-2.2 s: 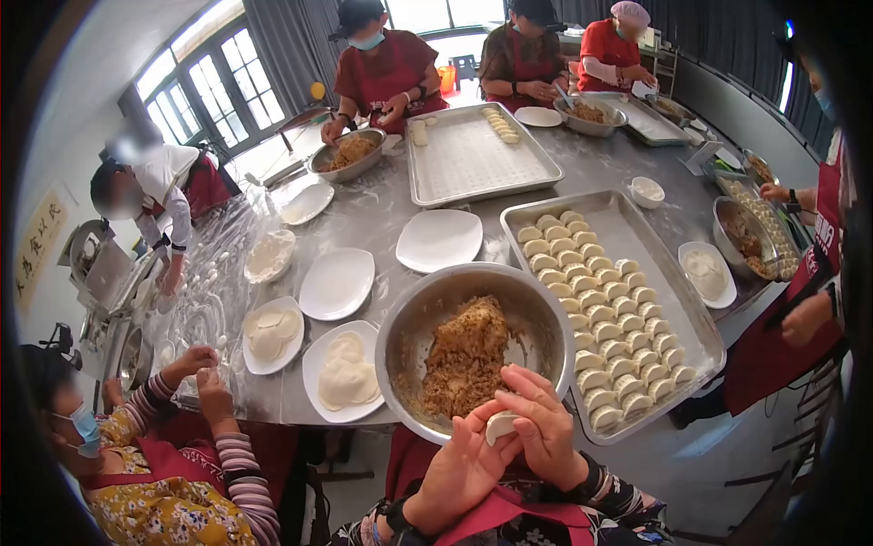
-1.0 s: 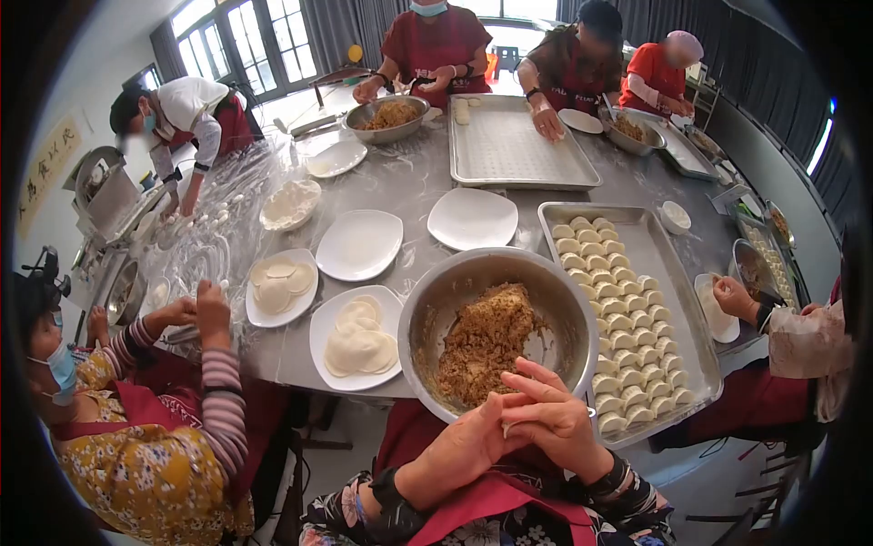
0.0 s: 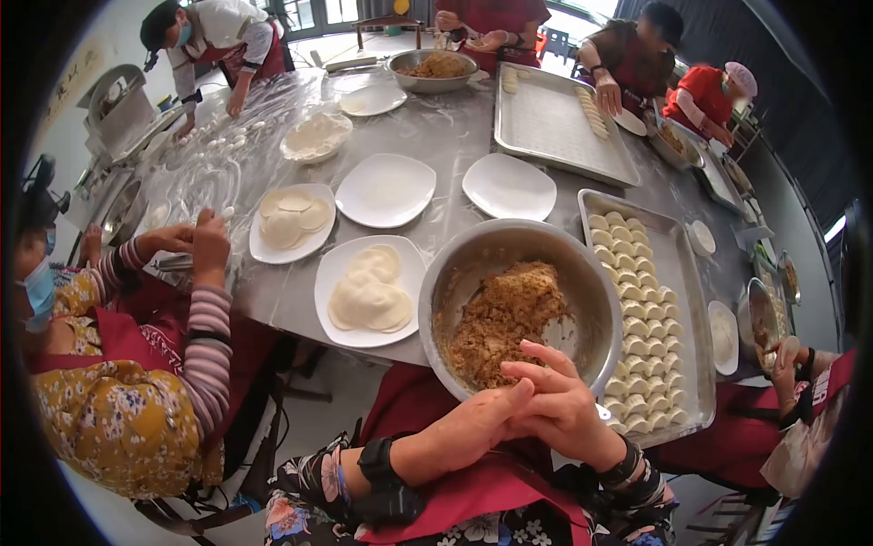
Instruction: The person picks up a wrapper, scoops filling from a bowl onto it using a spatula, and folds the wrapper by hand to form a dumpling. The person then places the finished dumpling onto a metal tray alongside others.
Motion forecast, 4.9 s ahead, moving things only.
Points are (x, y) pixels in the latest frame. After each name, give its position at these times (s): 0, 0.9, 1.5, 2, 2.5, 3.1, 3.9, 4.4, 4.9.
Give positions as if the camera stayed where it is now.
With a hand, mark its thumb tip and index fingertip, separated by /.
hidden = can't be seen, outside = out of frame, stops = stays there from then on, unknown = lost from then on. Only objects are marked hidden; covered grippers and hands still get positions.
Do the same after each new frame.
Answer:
pleated crescent dumpling: hidden (566, 407) (576, 404) (587, 414) (681, 371) (693, 268) (680, 270) (671, 271) (670, 273)
left hand: (519, 380)/(557, 400) (510, 369)/(563, 385) (511, 366)/(557, 375) (522, 366)/(569, 370) (602, 360)/(628, 360) (366, 278)/(406, 263) unknown
right hand: (517, 421)/(517, 414) (535, 415)/(536, 390) (562, 402)/(559, 370) (555, 417)/(577, 374) (649, 376)/(648, 348) (685, 273)/(681, 267) unknown

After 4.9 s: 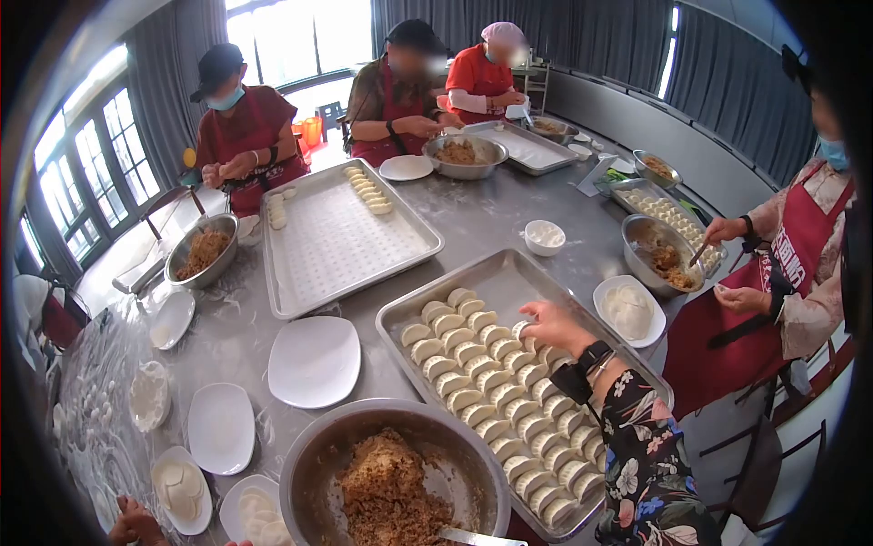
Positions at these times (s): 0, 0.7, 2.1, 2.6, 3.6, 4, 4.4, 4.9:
round dumpling wrapper: hidden hidden hidden (257, 505) outside outside outside outside
flat metal spatula: (480, 538) (480, 538) outside outside outside (456, 545) outside outside
left hand: outside/(232, 542) outside (279, 531)/(272, 522) (275, 524)/(272, 520) outside outside outside outside
right hand: (527, 331)/(523, 313) (539, 319)/(536, 309) outside outside outside outside outside outside

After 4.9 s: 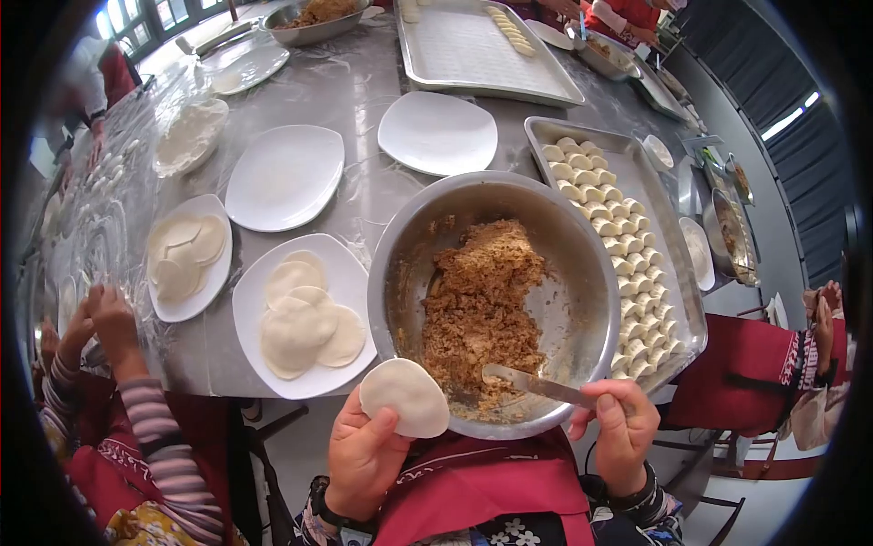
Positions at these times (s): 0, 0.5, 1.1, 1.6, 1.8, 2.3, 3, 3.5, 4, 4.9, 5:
round dumpling wrapper: (404, 397) (402, 396) (403, 398) (393, 399) (361, 391) (487, 359) (469, 364) (372, 393) stops
flat metal spatula: (540, 386) (581, 376) (560, 393) (546, 377) (533, 357) (584, 345) (533, 407) (539, 381) (549, 402) (567, 383) (584, 363)
left hand: (387, 410)/(388, 368) (383, 412)/(380, 365) (381, 417)/(381, 367) (363, 421)/(372, 368) (329, 414)/(343, 361) (425, 381)/(462, 325) (393, 393)/(456, 329) (302, 419)/(338, 358) unknown
right hand: (601, 399)/(585, 393) (624, 381)/(611, 378) (602, 394)/(590, 392) (586, 351)/(569, 362) (574, 319)/(561, 333) (649, 341)/(637, 336) (581, 448)/(582, 450) (596, 381)/(587, 373) (586, 436)/(586, 421) (606, 392)/(600, 384) (621, 375)/(614, 366)

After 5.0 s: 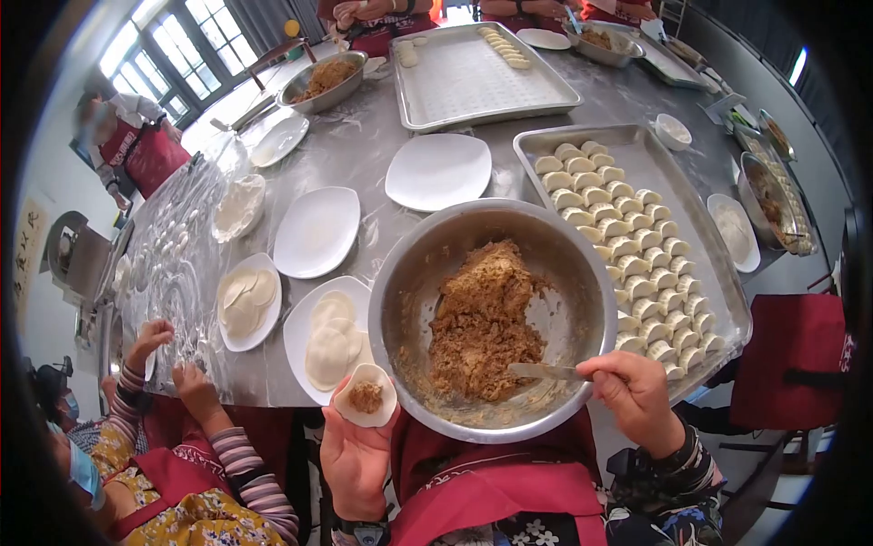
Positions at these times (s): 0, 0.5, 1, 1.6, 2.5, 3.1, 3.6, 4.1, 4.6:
round dumpling wrapper: (366, 396) (369, 399) (363, 400) (371, 399) (433, 387) (344, 395) (340, 400) (351, 402) (480, 380)
flat metal spatula: (548, 371) (531, 386) (513, 392) (537, 395) (577, 350) (503, 367) (485, 380) (508, 371) (522, 401)
left hand: (317, 408)/(346, 374) (321, 408)/(352, 376) (317, 408)/(348, 377) (325, 409)/(355, 377) (381, 394)/(422, 355) (296, 410)/(327, 376) (296, 412)/(326, 381) (300, 417)/(333, 374) (398, 383)/(475, 341)
right hand: (592, 383)/(583, 374) (579, 389)/(565, 384) (556, 397)/(541, 393) (572, 395)/(561, 392) (661, 352)/(635, 340) (551, 365)/(536, 358) (522, 378)/(510, 370) (563, 350)/(545, 351) (573, 446)/(560, 442)

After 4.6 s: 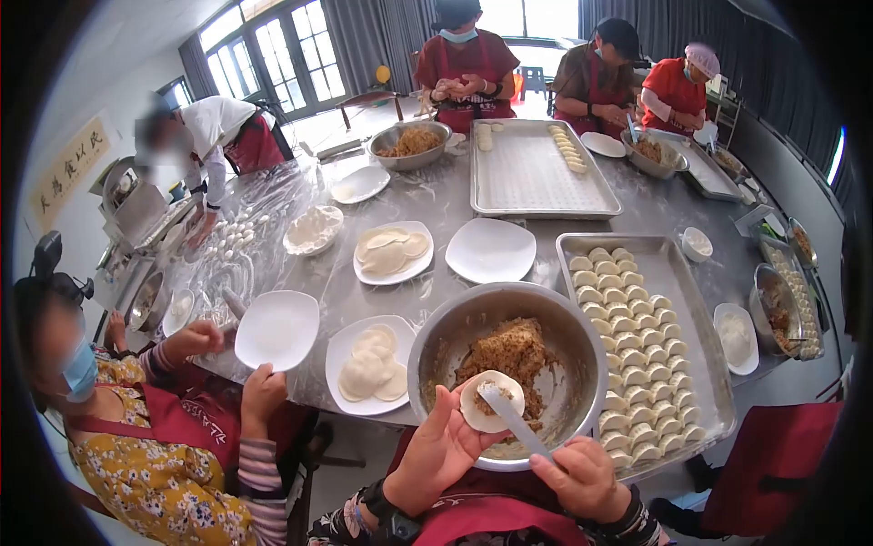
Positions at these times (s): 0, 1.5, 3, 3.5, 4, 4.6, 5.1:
round dumpling wrapper: (491, 401) (481, 390) (505, 410) (484, 392) (487, 384) (496, 382) (497, 382)
flat metal spatula: (517, 425) (517, 412) (553, 415) (571, 399) (550, 397) (553, 400) (552, 407)
left hand: (437, 384)/(493, 377) (419, 379)/(481, 366) (452, 388)/(509, 386) (430, 382)/(485, 371) (427, 375)/(483, 363) (449, 369)/(493, 361) (450, 369)/(495, 360)
right hand: (548, 471)/(539, 458) (545, 465)/(536, 460) (616, 401)/(605, 401) (624, 425)/(621, 418) (597, 432)/(590, 425) (601, 423)/(591, 415) (602, 421)/(591, 416)

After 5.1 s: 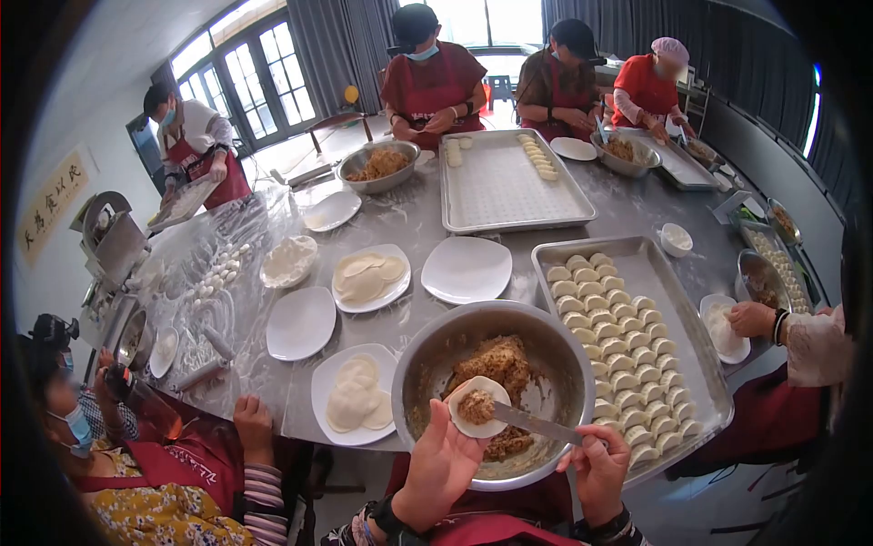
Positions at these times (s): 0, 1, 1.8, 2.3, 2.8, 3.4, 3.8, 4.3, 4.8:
round dumpling wrapper: (479, 407) (386, 424) (466, 442) (471, 453) (473, 451) (450, 443) (510, 466) (511, 459) (522, 461)
flat metal spatula: (539, 425) (533, 464) (569, 420) (527, 442) (538, 445) (509, 463) (520, 474) (534, 487) (534, 487)
left hand: (430, 400)/(476, 384) (331, 425)/(374, 400) (416, 424)/(463, 412) (425, 429)/(479, 426) (431, 431)/(479, 426) (393, 419)/(444, 411) (468, 435)/(517, 430) (522, 477)/(528, 441) (521, 479)/(528, 436)
right hand: (591, 434)/(580, 429) (564, 465)/(557, 456) (607, 420)/(605, 415) (579, 431)/(569, 430) (587, 434)/(581, 433) (517, 514)/(511, 485) (524, 488)/(522, 487) (525, 462)/(535, 454) (545, 469)/(542, 457)

